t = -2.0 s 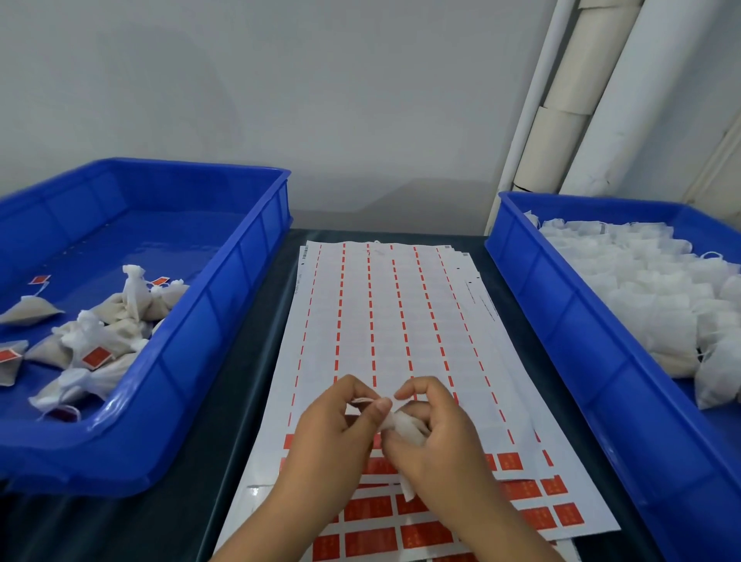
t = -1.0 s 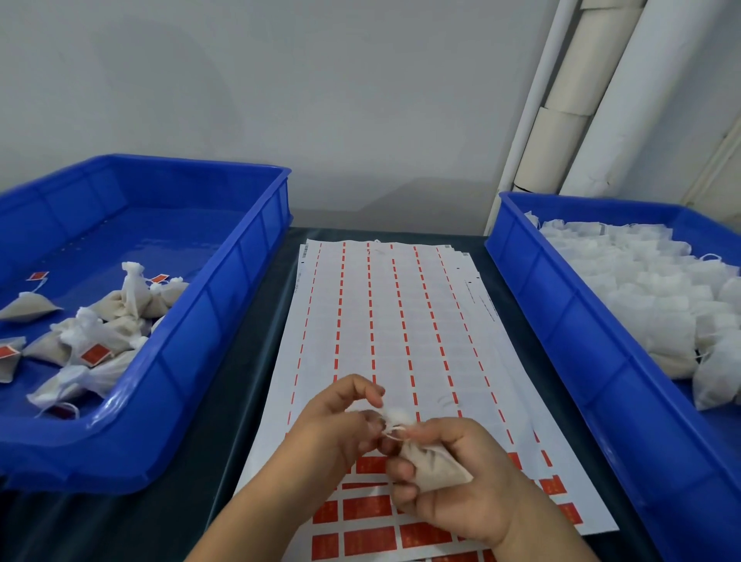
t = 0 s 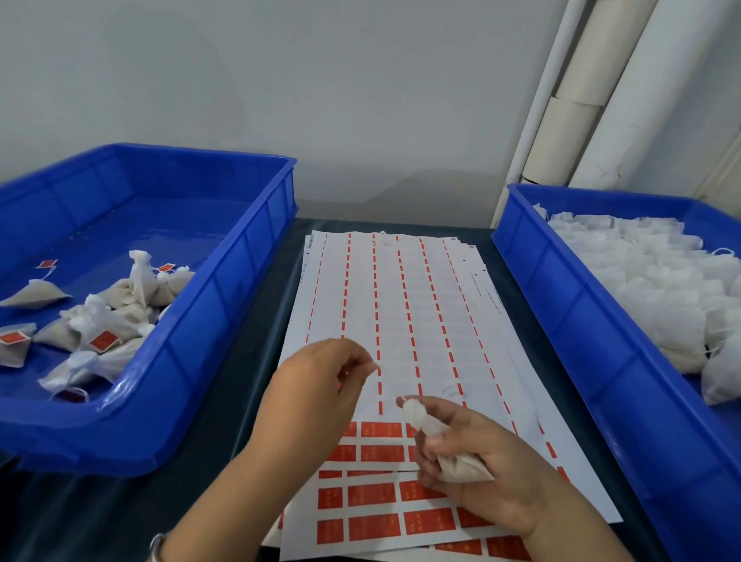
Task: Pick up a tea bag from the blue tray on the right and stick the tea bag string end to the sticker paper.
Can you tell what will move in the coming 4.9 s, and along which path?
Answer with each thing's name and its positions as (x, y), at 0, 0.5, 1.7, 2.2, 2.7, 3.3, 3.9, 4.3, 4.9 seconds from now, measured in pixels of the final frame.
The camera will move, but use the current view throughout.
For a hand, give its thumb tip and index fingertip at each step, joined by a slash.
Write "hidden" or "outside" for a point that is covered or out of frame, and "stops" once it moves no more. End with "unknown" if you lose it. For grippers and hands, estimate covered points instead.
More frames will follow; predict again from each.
white drawstring tea bag: (452, 457) (421, 448) (532, 478) (534, 482) (534, 481) (526, 478) (529, 476) (522, 452) (411, 438)
red label sticker: hidden hidden (453, 430) (458, 431) (454, 423) (453, 428) (409, 390) (403, 377) (403, 357)
left hand: (380, 359)/(383, 359) (374, 351)/(372, 353) (475, 437)/(451, 406) (473, 420)/(465, 408) (456, 405)/(452, 405) (467, 420)/(456, 409) (398, 372)/(406, 383) (388, 370)/(394, 367) (389, 352)/(409, 350)
right hand: (419, 447)/(389, 419) (412, 384)/(388, 391) (486, 393)/(482, 408) (470, 420)/(469, 413) (468, 417)/(457, 396) (461, 397)/(457, 405) (477, 400)/(475, 405) (489, 375)/(490, 370) (402, 366)/(411, 340)

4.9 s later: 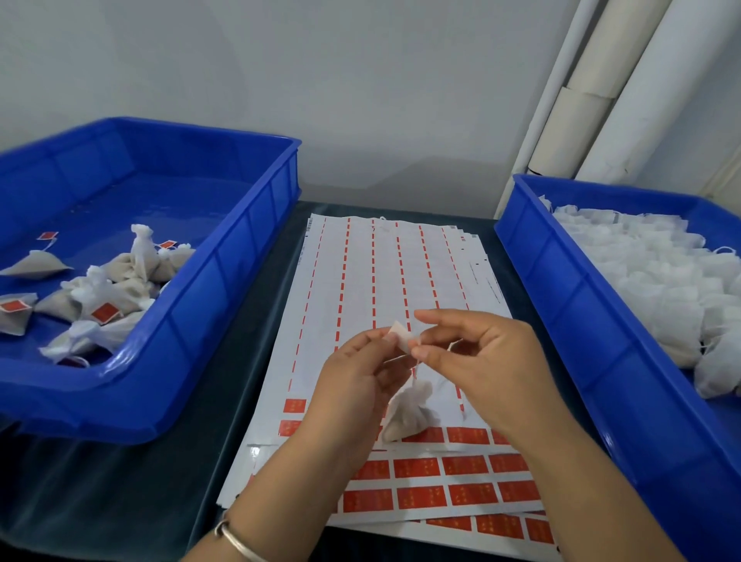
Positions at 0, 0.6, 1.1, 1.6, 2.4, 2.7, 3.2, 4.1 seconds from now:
white drawstring tea bag: (409, 414) (418, 414) (432, 425) (437, 423) (413, 413) (391, 399) (134, 215) hidden
red label sticker: (403, 337) (421, 341) (443, 345) (450, 354) (441, 341) (429, 323) hidden hidden
left hand: (389, 333)/(409, 332) (402, 340)/(425, 337) (414, 347)/(443, 349) (439, 348)/(454, 351) (438, 366)/(436, 369) (400, 331)/(405, 335) (117, 131)/(123, 143) (483, 429)/(474, 380)
right hand: (402, 345)/(413, 319) (426, 322)/(433, 290) (431, 321)/(438, 294) (437, 326)/(436, 292) (438, 330)/(444, 308) (433, 326)/(455, 270) (409, 345)/(427, 298) (713, 338)/(692, 319)

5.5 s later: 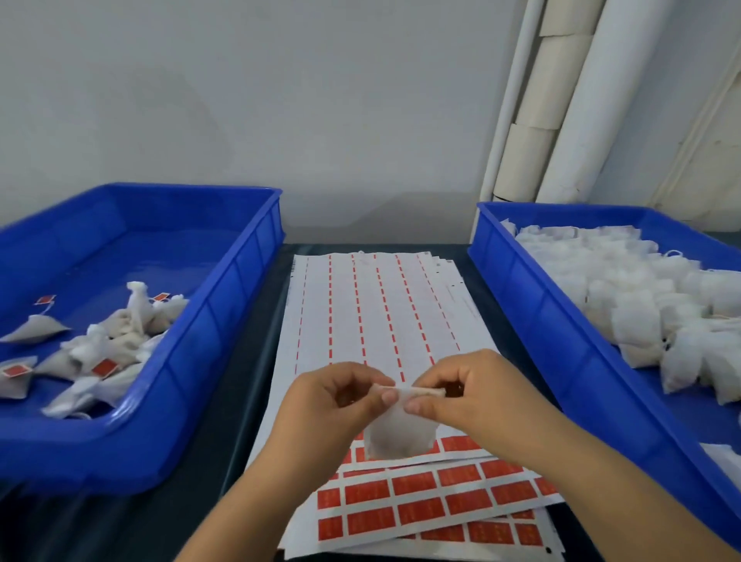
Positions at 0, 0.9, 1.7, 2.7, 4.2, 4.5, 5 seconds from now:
white drawstring tea bag: (401, 426) (376, 442) (393, 424) (431, 442) (419, 424) (408, 429) (421, 451)
left hand: (393, 389)/(394, 387) (405, 384)/(402, 395) (382, 363)/(390, 373) (393, 419)/(405, 372) (393, 387)/(398, 401) (389, 391)/(394, 407) (398, 430)/(397, 411)
right hand: (395, 399)/(402, 407) (416, 360)/(409, 363) (359, 417)/(363, 424) (399, 416)/(391, 436) (382, 416)/(385, 413) (388, 407)/(393, 408) (394, 421)/(371, 414)

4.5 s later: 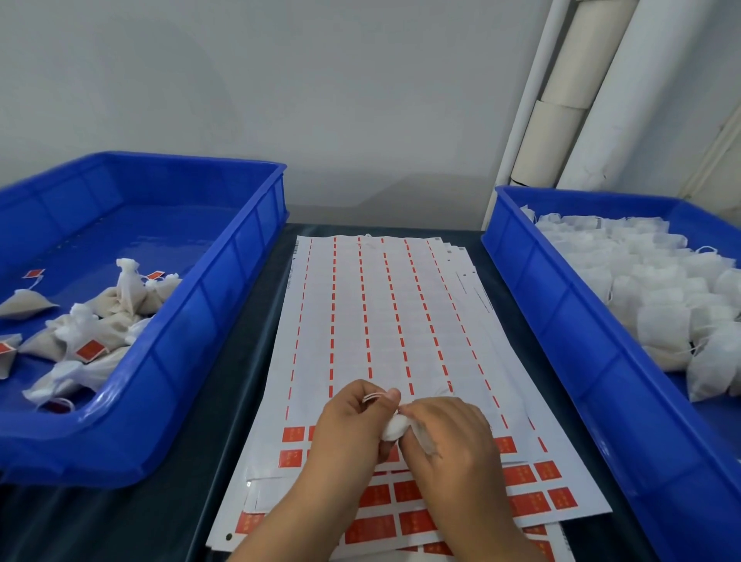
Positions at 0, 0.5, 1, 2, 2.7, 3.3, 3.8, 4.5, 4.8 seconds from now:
white drawstring tea bag: (415, 433) (430, 461) (430, 459) (438, 478) (483, 478) (477, 487) (475, 489) (464, 490) (418, 484)
red label sticker: (417, 431) (417, 431) (417, 431) (417, 431) (417, 431) (417, 431) (439, 431) (377, 386) (380, 384)
left hand: (396, 390)/(400, 407) (405, 436)/(405, 416) (406, 424)/(415, 411) (412, 367)/(412, 365) (438, 440)/(410, 389) (423, 428)/(412, 392) (424, 416)/(418, 403) (346, 372)/(357, 376) (363, 384)/(385, 380)
right hand: (395, 411)/(399, 408) (401, 427)/(375, 416) (409, 421)/(394, 414) (429, 398)/(406, 417) (449, 394)/(434, 407) (436, 395)/(428, 411) (432, 397)/(424, 411) (431, 388)/(418, 394) (398, 382)/(379, 390)

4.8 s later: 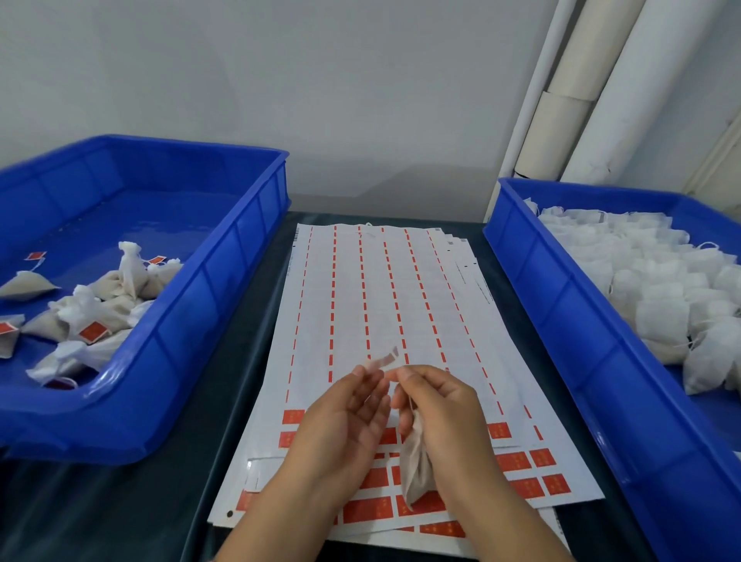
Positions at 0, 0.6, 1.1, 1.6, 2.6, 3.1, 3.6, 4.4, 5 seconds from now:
white drawstring tea bag: (416, 466) (408, 469) (412, 470) (421, 473) (424, 473) (420, 472) (417, 468) (84, 266) hidden
red label sticker: (383, 359) (358, 356) (365, 364) (361, 370) (356, 392) (360, 379) (346, 379) (25, 142) hidden
left hand: (363, 369)/(385, 366) (366, 367)/(389, 363) (371, 368)/(394, 366) (356, 366)/(383, 370) (378, 392)/(393, 391) (380, 375)/(390, 373) (378, 368)/(389, 373) (21, 147)/(31, 158) (373, 346)/(382, 343)
right hand: (397, 368)/(380, 375) (384, 367)/(367, 385) (384, 369)/(369, 393) (384, 370)/(379, 402) (378, 413)/(390, 407) (382, 391)/(383, 376) (387, 373)/(381, 380) (397, 354)/(382, 353) (559, 290)/(547, 280)

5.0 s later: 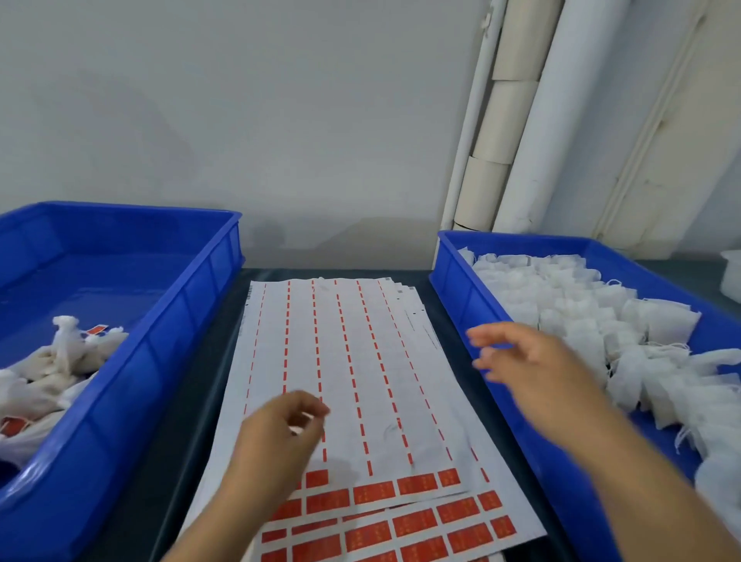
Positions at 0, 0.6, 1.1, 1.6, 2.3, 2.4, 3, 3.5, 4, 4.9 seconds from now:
white drawstring tea bag: hidden hidden (575, 384) (562, 372) (352, 421) (338, 438) (349, 446) (338, 441) (342, 455) (321, 469)
left hand: (323, 406)/(331, 402) (383, 448)/(390, 446) (387, 453)/(392, 453) (391, 456)/(393, 452) (380, 420)/(369, 386) (362, 421)/(369, 410) (346, 410)/(353, 409) (319, 401)/(334, 400) (355, 420)/(357, 408) (342, 426)/(344, 421)
right hand: (480, 342)/(466, 335) (544, 399)/(535, 398) (558, 367)/(549, 353) (571, 350)/(582, 345) (351, 389)/(335, 381) (336, 409)/(317, 395) (350, 414)/(349, 410) (357, 415)/(360, 421) (340, 417)/(340, 422) (326, 437)/(318, 421)

